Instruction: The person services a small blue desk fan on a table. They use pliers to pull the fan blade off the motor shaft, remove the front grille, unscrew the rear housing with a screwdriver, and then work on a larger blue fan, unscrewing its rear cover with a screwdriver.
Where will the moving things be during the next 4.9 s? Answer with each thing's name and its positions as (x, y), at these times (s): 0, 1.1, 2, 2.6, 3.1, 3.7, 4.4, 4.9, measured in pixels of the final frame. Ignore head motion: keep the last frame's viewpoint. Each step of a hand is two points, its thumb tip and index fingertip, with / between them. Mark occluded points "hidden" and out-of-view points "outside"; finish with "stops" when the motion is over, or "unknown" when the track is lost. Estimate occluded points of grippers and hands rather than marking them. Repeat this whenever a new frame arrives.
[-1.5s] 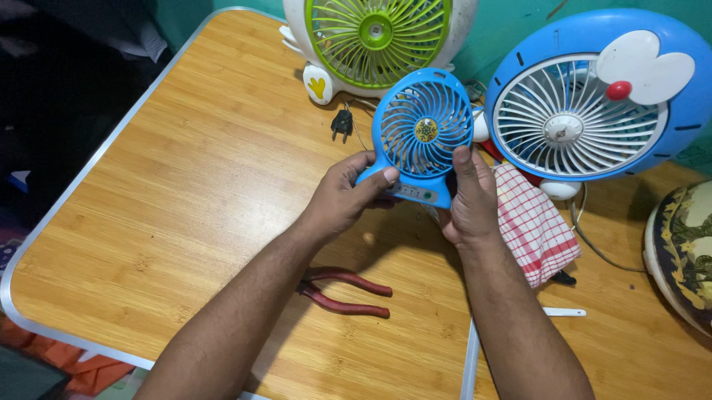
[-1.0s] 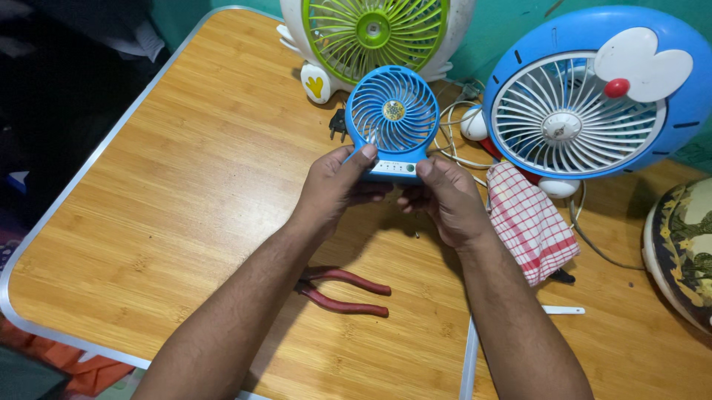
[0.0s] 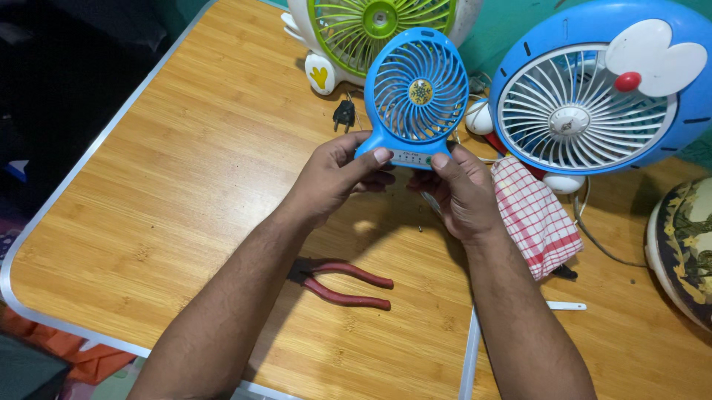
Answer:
small blue desk fan: (416, 100) (432, 104) (416, 154) (411, 159) (416, 172) (423, 175) (418, 169) (399, 165)
left hand: (381, 152)/(390, 141) (386, 159)/(390, 131) (387, 163)/(391, 124) (390, 172)/(388, 124) (396, 196)/(406, 149) (396, 201)/(408, 153) (396, 190)/(393, 139) (367, 163)/(370, 124)
right hand: (441, 157)/(425, 149) (441, 158)/(422, 150) (453, 160)/(452, 131) (439, 173)/(447, 131) (416, 207)/(432, 155) (414, 207)/(440, 147) (445, 183)/(452, 160) (420, 192)/(442, 134)

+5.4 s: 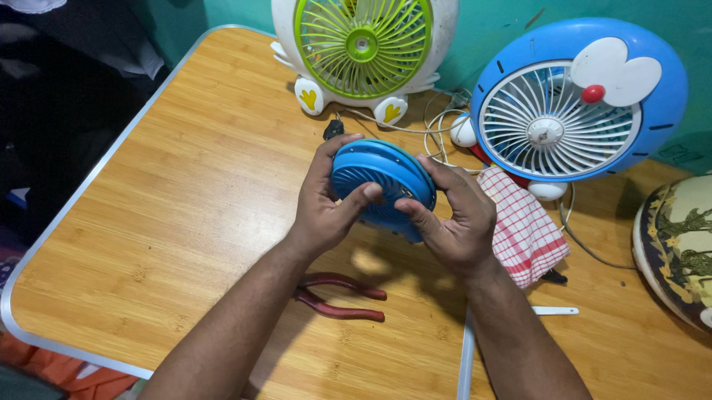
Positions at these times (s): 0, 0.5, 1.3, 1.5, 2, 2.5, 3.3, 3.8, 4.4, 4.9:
small blue desk fan: (383, 186) (377, 180) (380, 181) (380, 182) (381, 180) (360, 203) (396, 173) (424, 156) (425, 157) (436, 158)
left hand: (373, 191)/(356, 140) (370, 175)/(352, 135) (371, 181)/(356, 135) (372, 182)/(355, 133) (366, 184)/(357, 138) (298, 159)/(334, 173) (377, 170)/(375, 157) (357, 154)/(387, 172) (389, 188)/(398, 176) (409, 215)/(399, 165)
right hand: (398, 208)/(422, 159) (392, 207)/(422, 142) (397, 202)/(412, 155) (395, 202)/(414, 152) (394, 204)/(411, 162) (372, 230)/(387, 184) (429, 170)/(413, 155) (464, 145)/(438, 135) (462, 149)/(437, 139) (474, 152)/(455, 134)

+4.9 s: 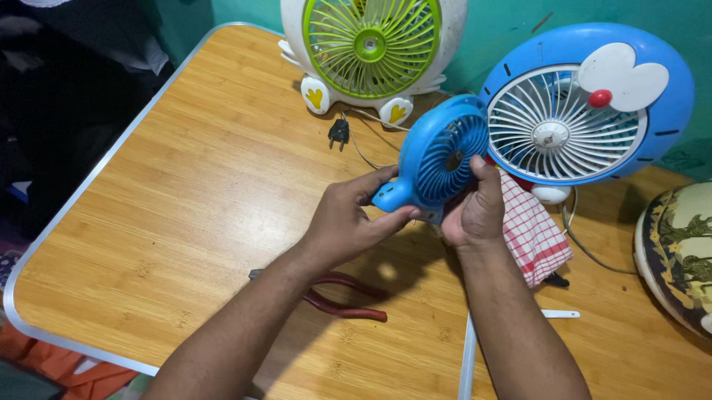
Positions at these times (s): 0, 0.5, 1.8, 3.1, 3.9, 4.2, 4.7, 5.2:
small blue desk fan: (441, 159) (473, 199) (391, 141) (406, 192) (394, 208) (393, 211) (359, 168) (360, 170)
left hand: (413, 216)/(404, 166) (430, 249)/(429, 203) (364, 161)/(371, 141) (376, 186)/(404, 205) (382, 192)/(390, 167) (393, 199)/(397, 177) (354, 152)/(352, 142) (354, 157)/(351, 143)
right hand: (479, 154)/(460, 135) (550, 173)/(477, 168) (431, 178)/(423, 159) (436, 202)/(427, 155) (402, 219)/(414, 174) (405, 212)/(410, 171) (431, 188)/(430, 187) (413, 225)/(415, 221)

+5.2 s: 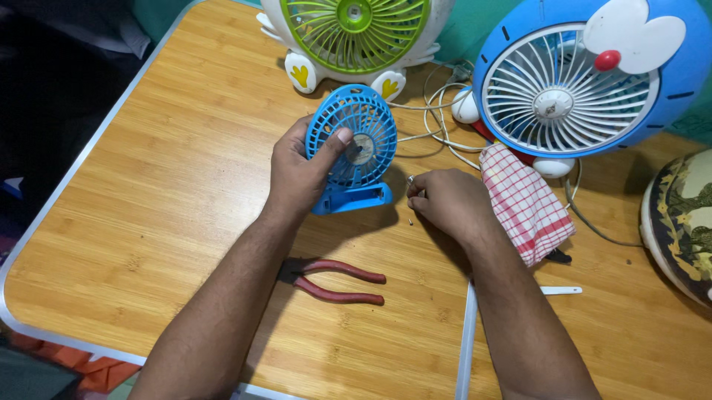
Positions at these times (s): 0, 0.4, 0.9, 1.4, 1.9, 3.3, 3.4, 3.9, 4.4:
small blue desk fan: (353, 149) (363, 156) (378, 175) (387, 179) (388, 179) (388, 197) stops
tiny metal screw: (409, 204) (415, 186) (425, 155) (430, 152) (432, 151) (439, 153) (436, 154) (427, 153) hidden
left hand: (345, 135)/(342, 120) (357, 143)/(356, 130) (379, 170)/(373, 142) (389, 181)/(382, 150) (392, 181)/(383, 149) (386, 174)/(391, 167) (386, 175)/(391, 167) (385, 175)/(386, 170) (379, 169)/(386, 167)
right hand: (411, 204)/(413, 199) (417, 194)/(419, 187) (430, 157)/(435, 153) (435, 157)/(439, 151) (436, 156)/(442, 150) (448, 153)/(431, 148) (445, 156)/(431, 147) (433, 155)/(430, 152) (439, 147)/(424, 146)

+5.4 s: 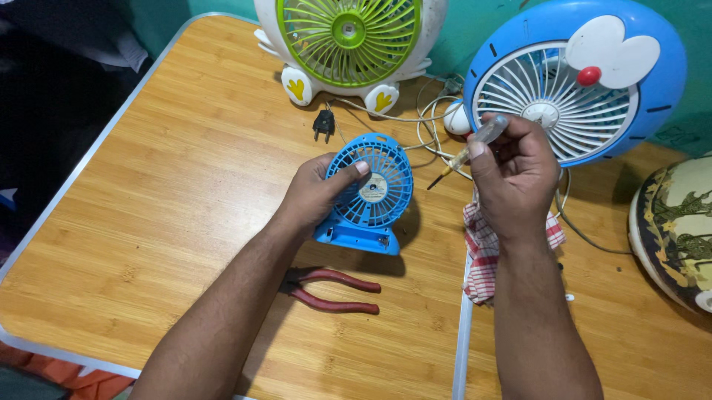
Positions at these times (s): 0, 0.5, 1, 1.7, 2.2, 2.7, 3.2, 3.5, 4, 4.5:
small blue desk fan: (368, 193) (372, 199) (372, 199) (370, 202) (359, 179) (348, 167) (345, 161) stops
clear and yellow screwdriver: (469, 149) (466, 145) (461, 146) (456, 148) (447, 144) (438, 150) (432, 142) stops
left hand: (363, 166)/(367, 172) (370, 173)/(372, 177) (369, 174)/(372, 176) (371, 178)/(370, 180) (364, 168)/(353, 153) (355, 162)/(337, 138) (352, 158)/(331, 128) (353, 160)/(330, 128) (350, 159)/(326, 125) (351, 161)/(325, 125)
right hand: (474, 146)/(490, 121) (477, 153)/(498, 134) (473, 154)/(491, 134) (458, 154)/(490, 116) (455, 153)/(486, 137) (444, 167)/(478, 157) (441, 163)/(455, 146) (442, 159)/(458, 144) (439, 162)/(458, 150) (446, 165)/(471, 144)

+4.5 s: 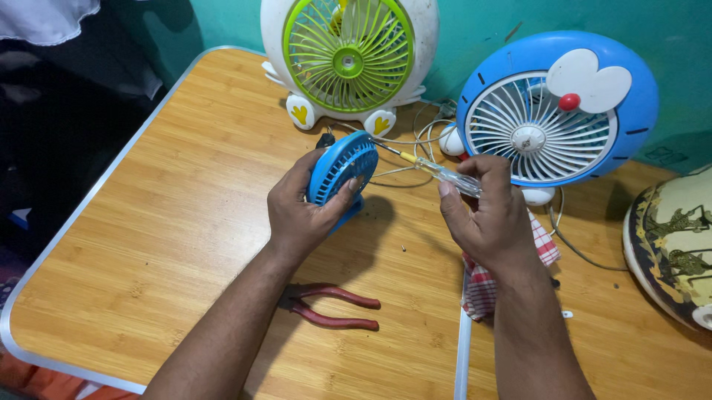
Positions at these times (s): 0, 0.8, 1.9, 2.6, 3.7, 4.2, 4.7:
right hand: (443, 186)/(466, 167) (440, 184)/(462, 172) (444, 176)/(460, 173) (446, 175)/(457, 178) (463, 176)/(475, 166) (459, 170)/(466, 168) (441, 182)/(454, 168)

